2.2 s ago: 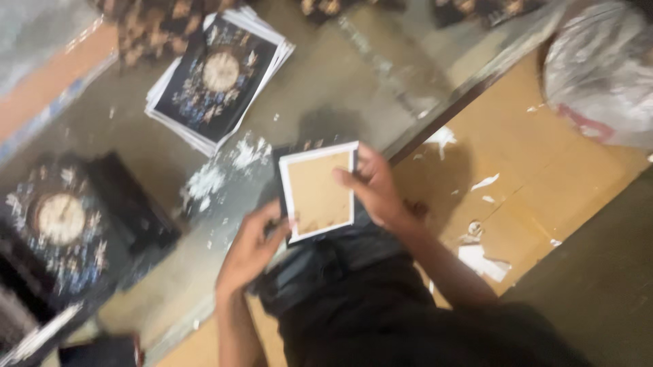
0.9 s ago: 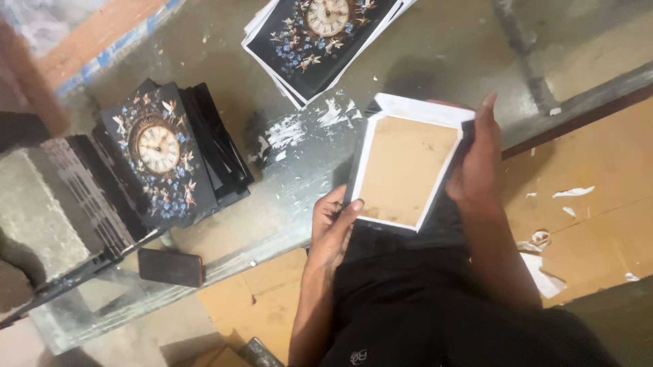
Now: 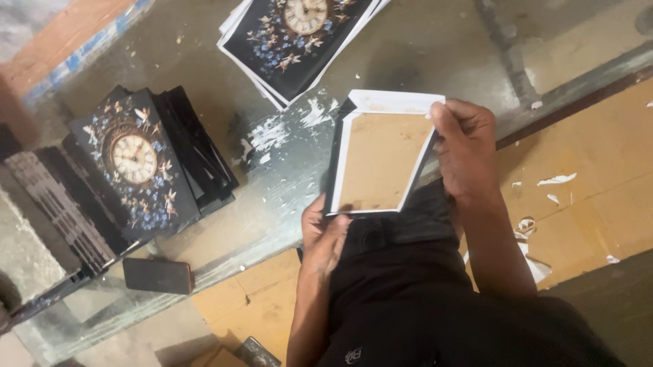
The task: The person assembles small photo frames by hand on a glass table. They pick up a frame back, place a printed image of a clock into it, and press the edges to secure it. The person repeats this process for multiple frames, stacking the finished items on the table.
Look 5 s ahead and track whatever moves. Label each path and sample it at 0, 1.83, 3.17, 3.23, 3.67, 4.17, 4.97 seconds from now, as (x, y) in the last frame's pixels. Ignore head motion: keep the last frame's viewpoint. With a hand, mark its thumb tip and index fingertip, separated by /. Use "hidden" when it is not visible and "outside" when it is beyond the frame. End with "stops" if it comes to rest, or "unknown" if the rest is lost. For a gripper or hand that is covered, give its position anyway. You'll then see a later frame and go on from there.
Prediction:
clock-print covered board: (382, 156) hidden (335, 208) (335, 211) (330, 210) (335, 198) (334, 199)
right hand: (436, 106)/(426, 117) (487, 108)/(472, 79) (354, 189)/(337, 168) (356, 190)/(339, 174) (345, 211)/(330, 169) (350, 196)/(350, 160) (334, 196)/(380, 123)

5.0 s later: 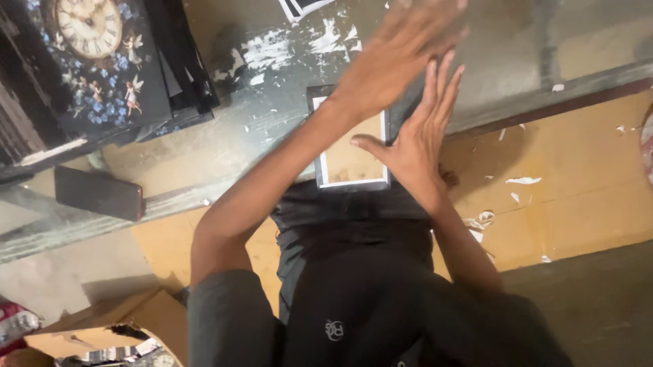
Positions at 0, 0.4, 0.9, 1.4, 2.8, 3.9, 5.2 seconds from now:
clock-print covered board: (352, 141) (346, 135) (44, 31) (77, 0) stops
clock-print covered board: (308, 5) (308, 5) (308, 5) (308, 5) (308, 5) (308, 5) outside
left hand: (426, 64)/(456, 33) (379, 70)/(359, 64) (27, 74)/outside (345, 16)/outside outside outside outside
right hand: (351, 139)/(437, 69) (337, 168)/(400, 84) (378, 120)/(420, 76) (382, 118)/(403, 94) outside outside (475, 87)/(496, 62)

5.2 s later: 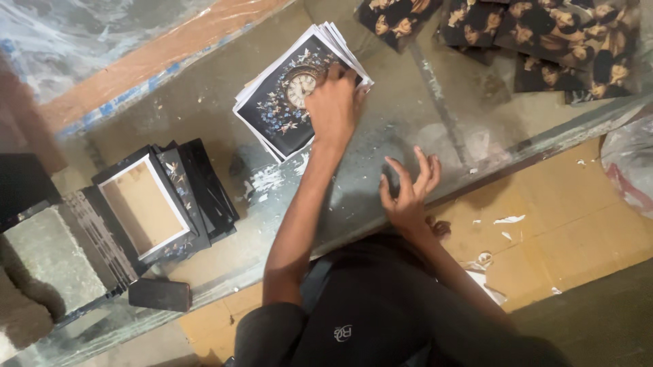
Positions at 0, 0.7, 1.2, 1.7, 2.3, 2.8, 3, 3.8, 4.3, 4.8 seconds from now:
clock-print covered board: (296, 94) (327, 175) (338, 223) (327, 191) (327, 195) (322, 192) (340, 232) (334, 210) (340, 212) (354, 202)
left hand: (361, 89)/(353, 79) (240, 178)/(252, 167) (309, 230)/(321, 192) (292, 196)/(294, 172) (285, 199)/(272, 178) (288, 228)/(283, 207) (283, 233)/(275, 197) (306, 220)/(311, 196) (305, 211)/(291, 192) (326, 214)/(328, 188)
right hand: (385, 178)/(389, 161) (371, 200)/(363, 161) (344, 218)/(334, 199) (329, 174)/(327, 168) (328, 211)/(344, 150) (349, 215)/(355, 189) (363, 228)/(358, 217) (333, 226)/(331, 188) (348, 243)/(371, 180) (357, 201)/(390, 149)

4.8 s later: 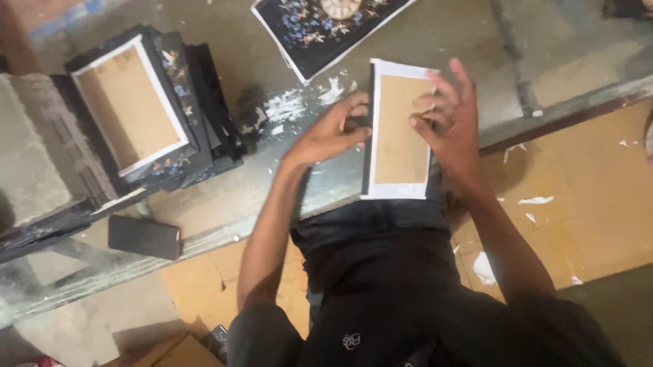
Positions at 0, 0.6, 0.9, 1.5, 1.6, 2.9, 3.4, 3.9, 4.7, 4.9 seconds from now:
clock-print covered board: (400, 131) (399, 128) (395, 129) (397, 137) (397, 137) (401, 138) (391, 144) (382, 142) (388, 138) (383, 143)
left hand: (370, 134)/(377, 104) (358, 72)/(376, 82) (362, 71)/(371, 75) (357, 93)/(366, 81) (367, 97)/(367, 77) (383, 98)/(381, 85) (405, 68)/(427, 40) (442, 56)/(465, 26) (416, 57)/(429, 35) (441, 45)/(454, 24)
right hand: (409, 124)/(467, 61) (447, 69)/(438, 87) (430, 74)/(428, 77) (426, 84)/(426, 74) (426, 85)/(425, 81) (411, 127)/(411, 85) (407, 134)/(417, 97) (397, 126)/(474, 56) (398, 119)/(474, 49) (397, 124)/(481, 57)

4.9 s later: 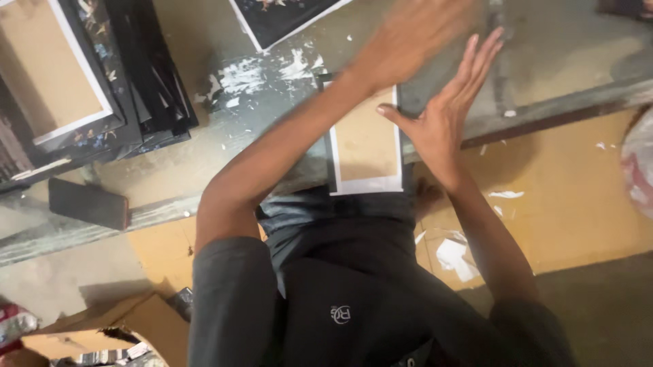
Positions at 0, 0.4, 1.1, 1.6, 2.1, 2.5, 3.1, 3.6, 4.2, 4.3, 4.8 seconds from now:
clock-print covered board: (365, 133) (363, 126) (424, 106) (383, 127) (377, 123) (377, 128) (346, 127) (342, 128) (338, 138) (339, 133) (333, 136)
left hand: (437, 31)/(454, 9) (404, 23)/(400, 3) (340, 136)/(345, 127) (340, 82)/(358, 81) (337, 88)/(342, 85) (328, 103)/(336, 85) (320, 90)/(322, 55) (334, 105)/(338, 83) (381, 30)/outside (393, 33)/(401, 10) (305, 28)/outside
right hand: (382, 113)/(478, 49) (362, 148)/(445, 63) (438, 107)/(494, 58) (450, 81)/(418, 85) (432, 79)/(411, 91) (414, 89)/(414, 89) (367, 88)/(368, 75) (348, 128)/(350, 76) (347, 135)/(388, 88) (347, 128)/(404, 78) (336, 135)/(383, 63)

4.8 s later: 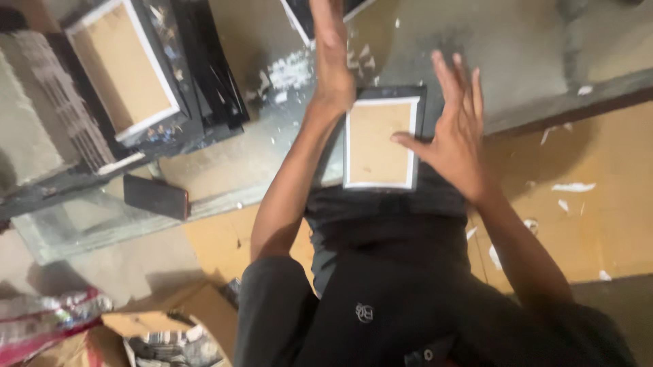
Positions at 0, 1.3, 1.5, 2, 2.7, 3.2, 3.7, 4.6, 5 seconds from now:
clock-print covered board: (383, 140) (354, 47) (177, 89) (185, 49) stops
left hand: (359, 37)/(360, 4) (291, 118)/(287, 84) (196, 104)/(153, 77) (365, 120)/(356, 104) outside outside outside outside (404, 34)/(392, 13)
right hand: (390, 138)/(440, 65) (404, 130)/(468, 85) (404, 121)/(455, 74) (418, 102)/(463, 74) (455, 107)/(469, 88) (475, 108)/(490, 95) (491, 103)/(507, 90) (503, 108)/(509, 102) (481, 108)/(489, 101)

